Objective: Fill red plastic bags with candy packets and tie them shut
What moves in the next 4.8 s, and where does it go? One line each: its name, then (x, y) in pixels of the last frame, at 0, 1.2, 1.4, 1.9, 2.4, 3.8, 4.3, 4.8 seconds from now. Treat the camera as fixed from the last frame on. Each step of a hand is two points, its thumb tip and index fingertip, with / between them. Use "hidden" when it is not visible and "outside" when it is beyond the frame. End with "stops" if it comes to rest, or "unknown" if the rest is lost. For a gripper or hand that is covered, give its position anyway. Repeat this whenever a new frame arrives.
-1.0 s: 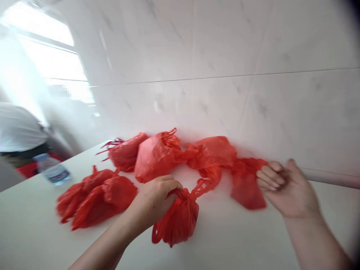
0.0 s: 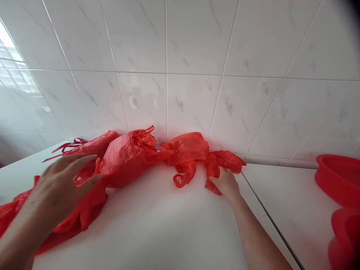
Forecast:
red plastic bag: (214, 174) (185, 188) (183, 196) (179, 188) (182, 203) (195, 205) stops
left hand: (96, 171)/(96, 158) (166, 179)/(162, 182) (170, 186)/(165, 187) (148, 170)/(142, 156) (162, 200)/(173, 197) (168, 209)/(182, 205) (169, 211)/(180, 212) (173, 216)/(179, 217)
right hand: (211, 176)/(216, 172) (209, 171)/(206, 178) (189, 181)/(185, 187) (200, 203)/(188, 178) (208, 223)/(191, 191) unknown

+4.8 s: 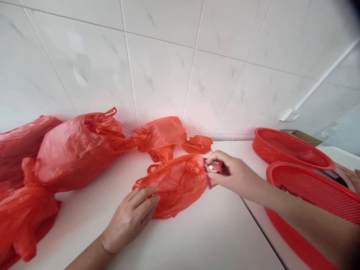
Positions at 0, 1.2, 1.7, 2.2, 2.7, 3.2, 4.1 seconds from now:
red plastic bag: (174, 185) (174, 188) (174, 188) (175, 188) (165, 197) (169, 193) (160, 186)
red and gold candy packets: hidden hidden hidden (266, 154) (172, 184) (172, 184) hidden
left hand: (152, 202)/(159, 201) (154, 203)/(158, 199) (156, 201)/(161, 200) (154, 202)/(160, 200) (151, 202)/(157, 201) (144, 196)/(151, 191) (131, 139)/(132, 137)

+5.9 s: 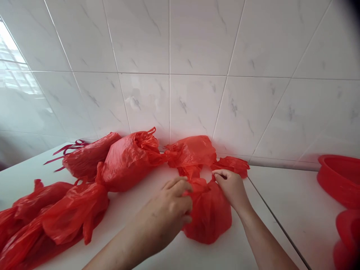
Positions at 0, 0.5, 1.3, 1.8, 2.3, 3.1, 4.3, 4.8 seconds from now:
red plastic bag: (207, 211) (208, 216) (67, 155) (66, 187) stops
red plastic bag: (232, 166) (232, 166) (231, 176) (210, 191) (208, 212) (189, 205) hidden (198, 222)
left hand: (186, 214)/(186, 222) (201, 240)/(207, 204) (43, 166)/(35, 140) (123, 186)/(128, 171) (195, 236)/(197, 218) (148, 162)/(144, 165) unknown
right hand: (216, 175)/(211, 174) (229, 177)/(229, 172) (230, 181)/(231, 184) (213, 198)/(210, 195) (206, 230)/(203, 237) (217, 226)/(210, 227) unknown

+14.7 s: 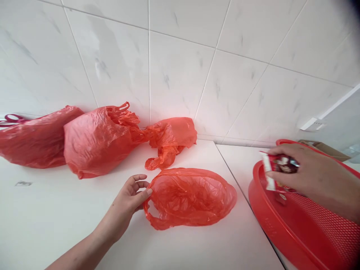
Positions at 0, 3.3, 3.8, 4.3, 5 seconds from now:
red plastic bag: (190, 198) (177, 182) (171, 184) (179, 180) (181, 180)
red and white candy packets: (278, 171) (166, 182) stops
small red and white candy: hidden (274, 176) (177, 179) (175, 166) (175, 166)
right hand: (273, 170)/(269, 159) (276, 172)/(274, 168) (188, 180)/(174, 175) (217, 166)/(217, 165) (216, 168)/(208, 167)

